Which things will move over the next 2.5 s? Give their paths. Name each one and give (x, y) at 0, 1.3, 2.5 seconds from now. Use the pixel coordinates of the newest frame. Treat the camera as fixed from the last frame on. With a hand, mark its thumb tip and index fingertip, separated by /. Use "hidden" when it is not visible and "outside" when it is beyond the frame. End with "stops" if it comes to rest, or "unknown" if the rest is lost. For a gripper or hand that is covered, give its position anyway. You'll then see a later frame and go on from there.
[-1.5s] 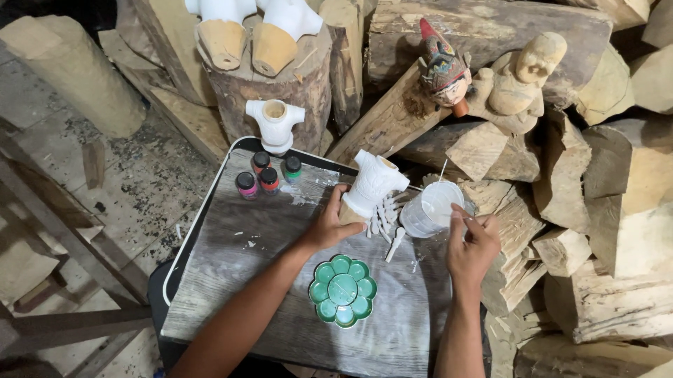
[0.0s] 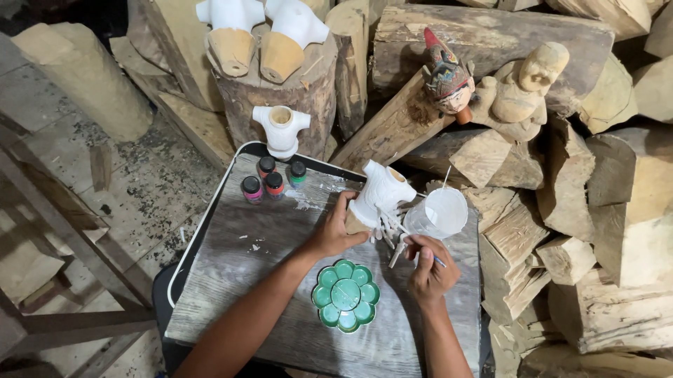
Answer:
thin paintbrush: (416, 240) (442, 236) (410, 249)
right hand: (429, 247)/(414, 238) (457, 246)/(441, 236) (419, 253)/(408, 243)

